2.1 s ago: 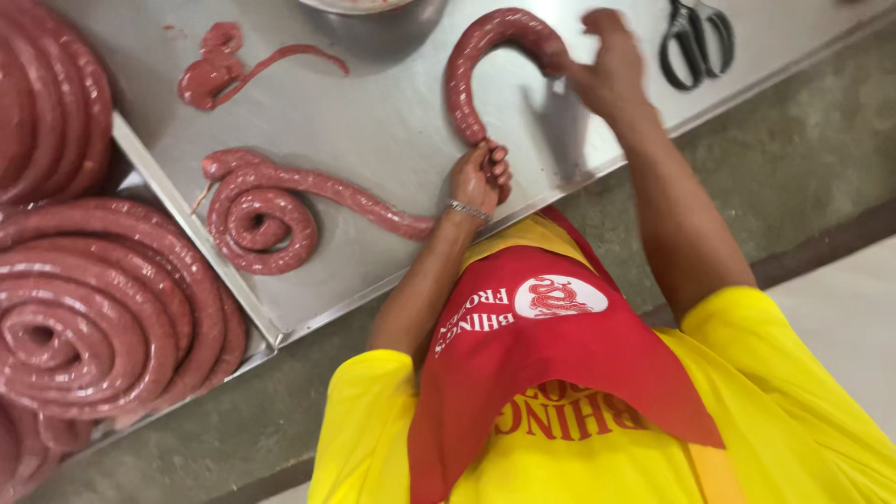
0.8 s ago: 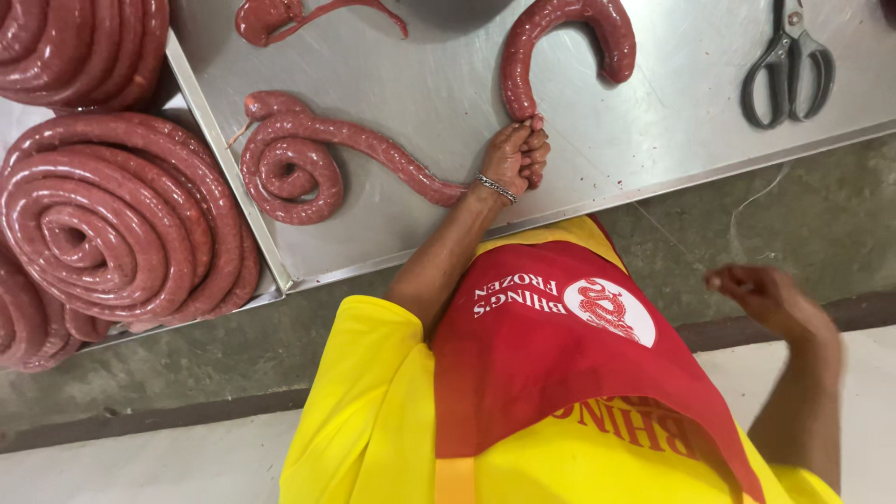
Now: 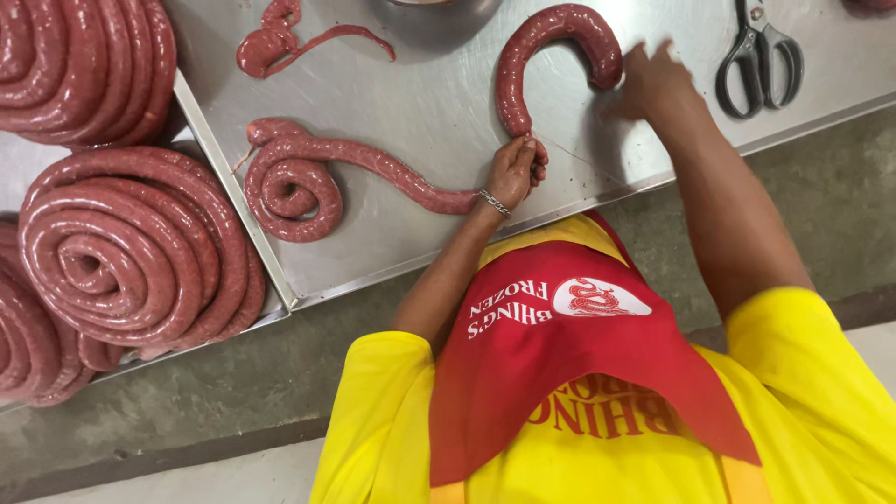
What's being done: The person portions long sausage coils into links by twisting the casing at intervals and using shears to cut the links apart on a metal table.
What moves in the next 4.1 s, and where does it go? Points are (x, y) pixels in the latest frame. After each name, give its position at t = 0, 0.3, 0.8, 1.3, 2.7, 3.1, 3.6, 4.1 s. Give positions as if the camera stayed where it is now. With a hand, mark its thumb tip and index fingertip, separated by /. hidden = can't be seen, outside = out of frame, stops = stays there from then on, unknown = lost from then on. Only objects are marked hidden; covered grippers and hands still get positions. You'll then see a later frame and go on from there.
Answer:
long sausage rope with a small coiled end: (434, 199) (439, 194) (432, 193) (424, 203) (431, 195) (430, 192) (420, 192) (413, 185)
thin white string: (574, 157) (756, 145) (688, 230) hidden hidden (768, 144) (765, 197) (804, 225)
left hand: (533, 140)/(542, 157) (515, 134)/(532, 144) (530, 127)/(538, 129) (529, 146)/(526, 133) (538, 165)/(539, 150) (487, 120)/(535, 135) (519, 130)/(524, 133) (515, 124)/(517, 124)
right hand: (603, 121)/(638, 56) (579, 122)/(537, 91) (732, 251)/(758, 230) (572, 194)/(585, 155) (578, 68)/(599, 34) (576, 145)/(535, 123) (741, 241)/(728, 229) (752, 252)/(749, 268)

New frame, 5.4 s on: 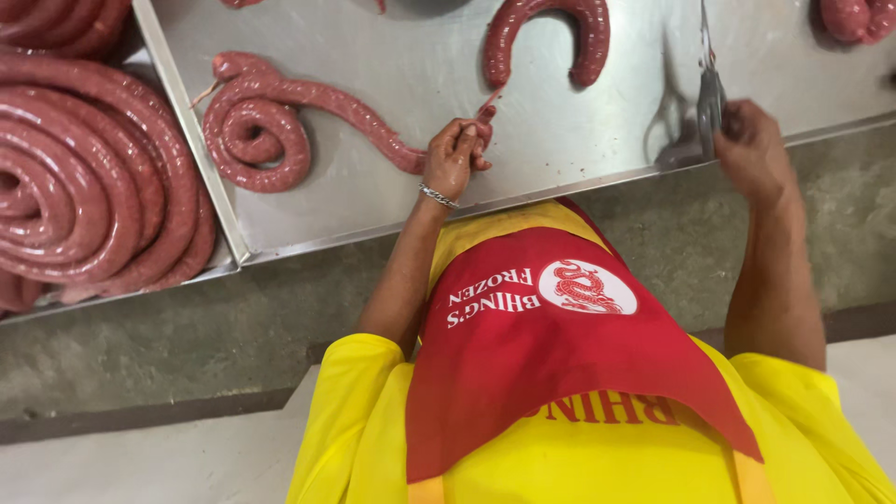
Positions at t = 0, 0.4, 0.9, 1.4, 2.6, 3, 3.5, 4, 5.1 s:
long sausage rope with a small coiled end: (403, 157) (409, 160) (415, 154) (442, 163) (442, 163) (442, 163) (382, 146) (435, 137) (484, 153)
black-handled shears: (710, 91) (572, 179) (576, 156) (739, 91) (760, 103) stops
thin white string: hidden hidden hidden hidden (695, 156) (653, 128) (599, 91) stops
left hand: (472, 125)/(482, 131) (482, 129)/(492, 137) (484, 125)/(494, 133) (525, 144)/(539, 148) (538, 161)/(545, 169) (554, 189)/(568, 182) (435, 178)/(427, 158) (370, 162)/(339, 146) (478, 171)/(467, 142)
right hand: (703, 125)/(712, 119) (601, 196)/(567, 208) (585, 176)/(578, 174) (668, 122)/(697, 97) (624, 184)/(613, 180) (673, 106)/(711, 73) (533, 119)/(531, 60) (482, 141)/(492, 143) (570, 88)/(598, 63)

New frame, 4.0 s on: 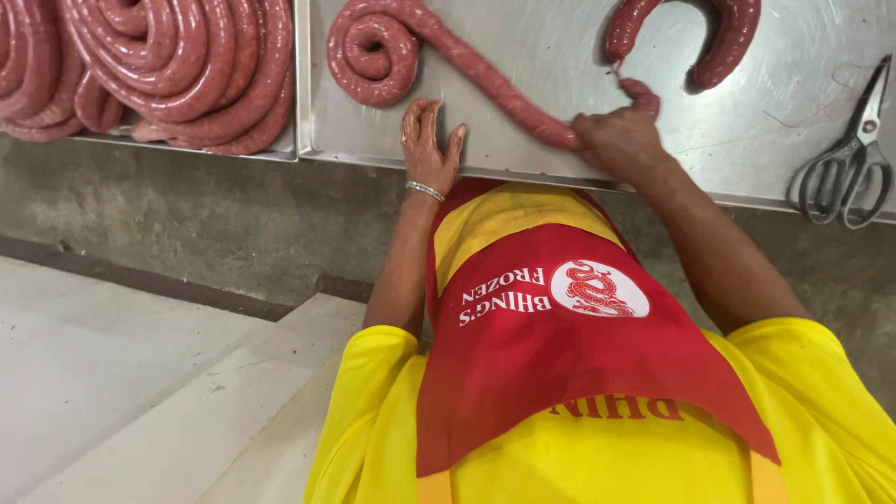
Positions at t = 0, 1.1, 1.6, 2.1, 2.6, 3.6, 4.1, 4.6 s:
long sausage rope with a small coiled end: (532, 119) (577, 150) (540, 171) (497, 160) (494, 153) (465, 161) (483, 158) (521, 151)
left hand: (465, 125)/(441, 101) (568, 165)/(565, 133) (546, 177)/(540, 163) (490, 181)/(463, 157) (477, 189)/(448, 157) (464, 166)/(445, 163) (467, 171)/(457, 153) (522, 179)/(519, 130)
right hand: (582, 135)/(591, 140) (695, 105)/(733, 87) (533, 175)/(551, 147) (565, 153)/(579, 149) (573, 135)/(597, 135) (498, 167)/(513, 154) unknown

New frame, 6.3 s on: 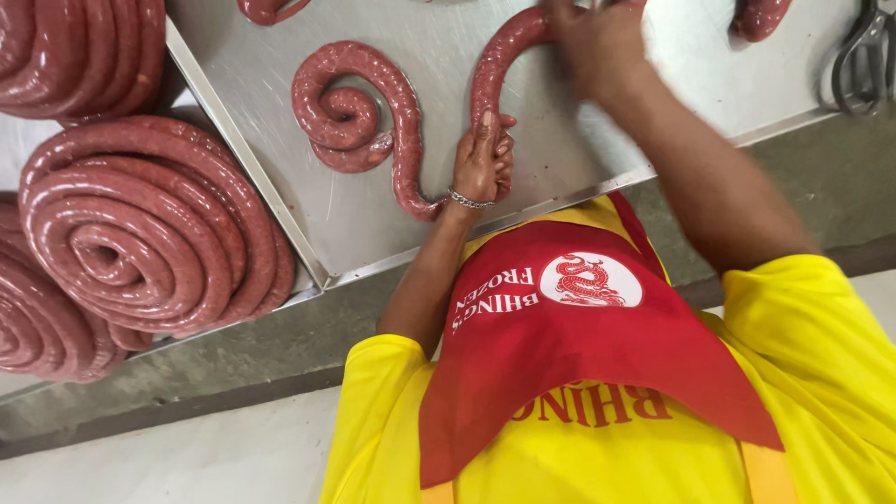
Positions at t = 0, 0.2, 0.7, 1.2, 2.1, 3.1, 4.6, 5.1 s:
long sausage rope with a small coiled end: (484, 105) (475, 101) (489, 52) (492, 126) (459, 57) (459, 57) (454, 58) (454, 85)
thin white string: (686, 95) (686, 95) (686, 95) (686, 95) (686, 95) (686, 95) (669, 97) (700, 162)
left hand: (482, 117)/(508, 126) (475, 112)/(494, 136) (477, 49)/(515, 69) (463, 30)/(503, 53) (446, 60)/(469, 95) (455, 56)/(471, 93) (451, 63)/(462, 101) (469, 102)/(474, 128)
right hand: (555, 67)/outside (521, 150)/(465, 131) (486, 184)/(475, 146) (491, 149)/(492, 154) (555, 115)/(556, 110) (549, 181)/(546, 133) (535, 127)/(540, 113) (774, 145)/(758, 147)

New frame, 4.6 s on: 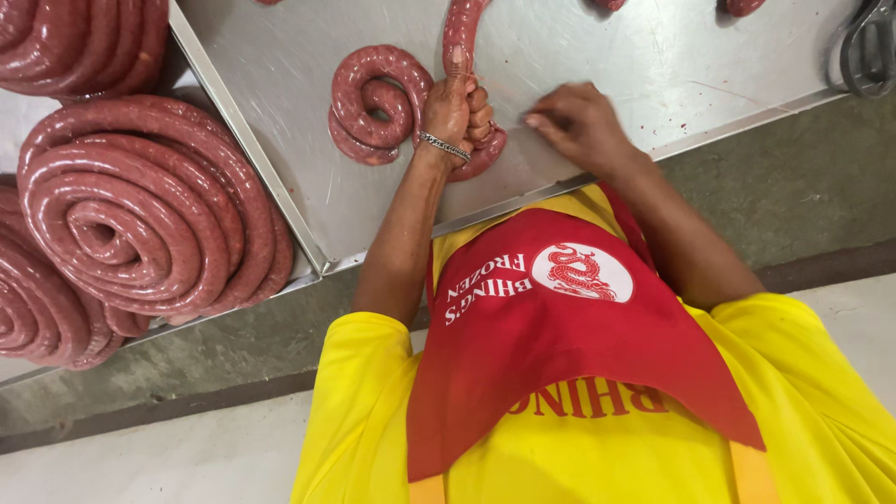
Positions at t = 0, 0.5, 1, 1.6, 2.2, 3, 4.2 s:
long sausage rope with a small coiled end: (459, 49) (458, 76) (459, 83) (460, 91) (443, 88) (447, 110) (454, 102)
thin white string: (672, 87) (703, 157) (868, 171) hidden hidden (705, 227) hidden
left hand: (456, 54)/(465, 93) (473, 94)/(477, 120) (461, 107)/(460, 122) (477, 125)/(479, 137) (460, 123)/(464, 136) (457, 131)/(462, 139) (470, 133)/(475, 148)
right hand: (538, 119)/(543, 106) (777, 142)/(760, 145) (767, 220)/(773, 231) (686, 8)/outside (507, 150)/(448, 129) (753, 235)/(759, 247) (540, 112)/(527, 36)

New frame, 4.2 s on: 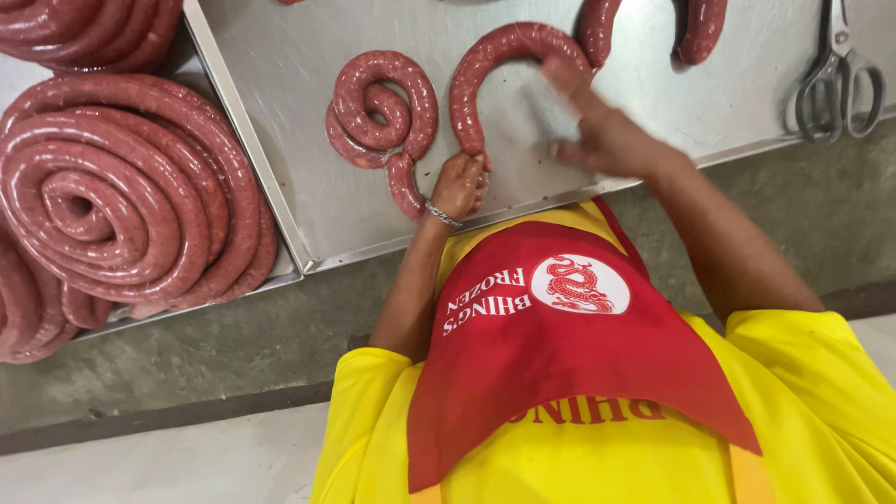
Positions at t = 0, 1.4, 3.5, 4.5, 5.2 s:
long sausage rope with a small coiled end: (468, 129) (456, 117) (470, 99) (485, 112) (503, 122)
black-handled shears: (839, 73) (839, 73) (804, 146) hidden (878, 74)
thin white string: hidden (743, 165) hidden hidden (794, 168)
left hand: (480, 159)/(484, 172) (466, 147)/(471, 158) (478, 136)/(492, 135) (509, 137)/(522, 137) (515, 154)/(528, 157)
right hand: (553, 144)/(548, 76) (528, 193)/(536, 155) (784, 162)/(797, 144) unknown

